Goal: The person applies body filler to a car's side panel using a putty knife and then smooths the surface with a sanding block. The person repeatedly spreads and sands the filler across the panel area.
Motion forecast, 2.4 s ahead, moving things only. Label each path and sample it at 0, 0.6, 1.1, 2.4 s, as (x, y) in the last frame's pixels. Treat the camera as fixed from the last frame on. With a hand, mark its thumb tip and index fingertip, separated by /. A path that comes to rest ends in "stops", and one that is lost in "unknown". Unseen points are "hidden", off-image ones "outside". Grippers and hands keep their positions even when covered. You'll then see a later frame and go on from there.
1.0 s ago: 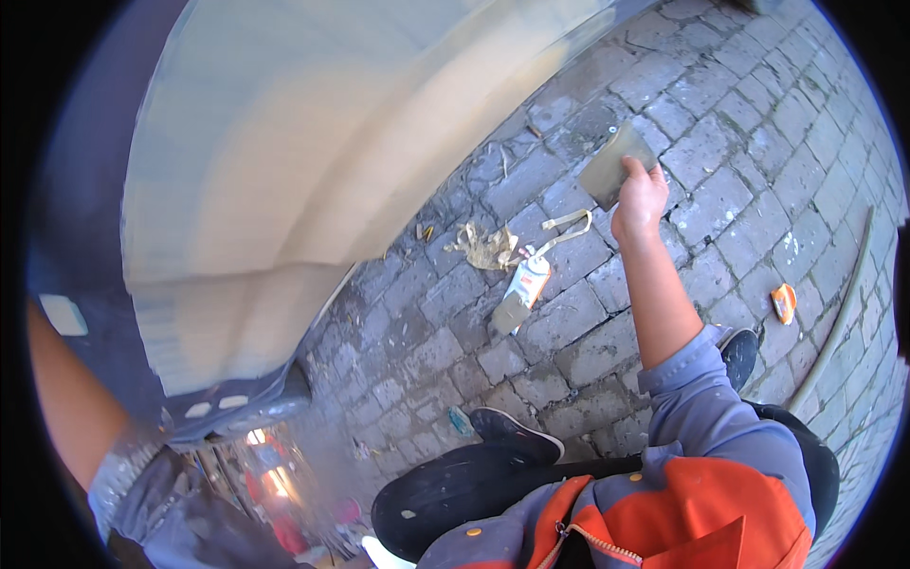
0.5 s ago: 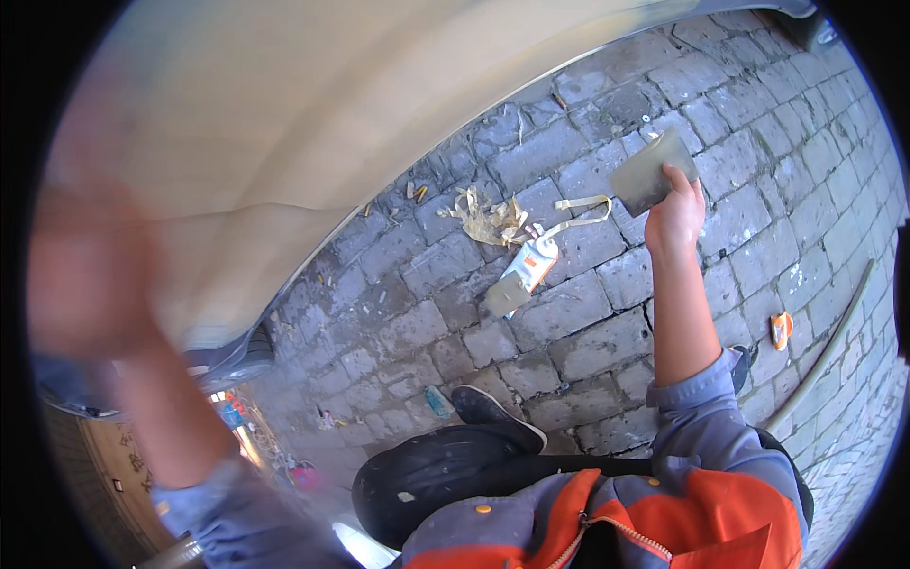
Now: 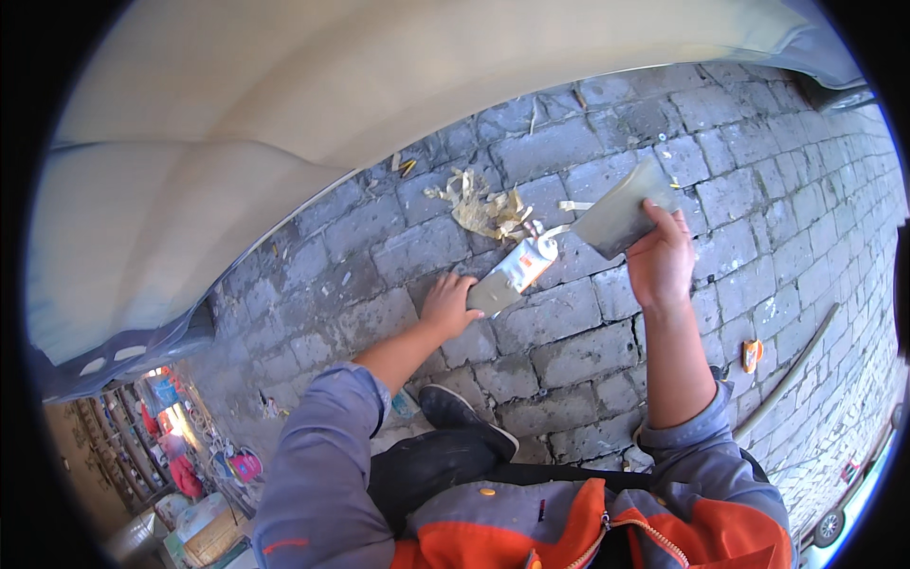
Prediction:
wide gray-green putty spreader: (624, 209) (587, 281) (546, 277) (416, 149)
small beige-stained putty scraper: (492, 293) (490, 250) (473, 253) (412, 318)
left hand: (479, 308)/(471, 283) (459, 262)/(467, 267) (431, 269)/(449, 270) (383, 335)/(396, 347)
right hand: (651, 203)/(650, 190) (655, 287)/(629, 232) (552, 268)/(533, 255) (409, 189)/(365, 171)

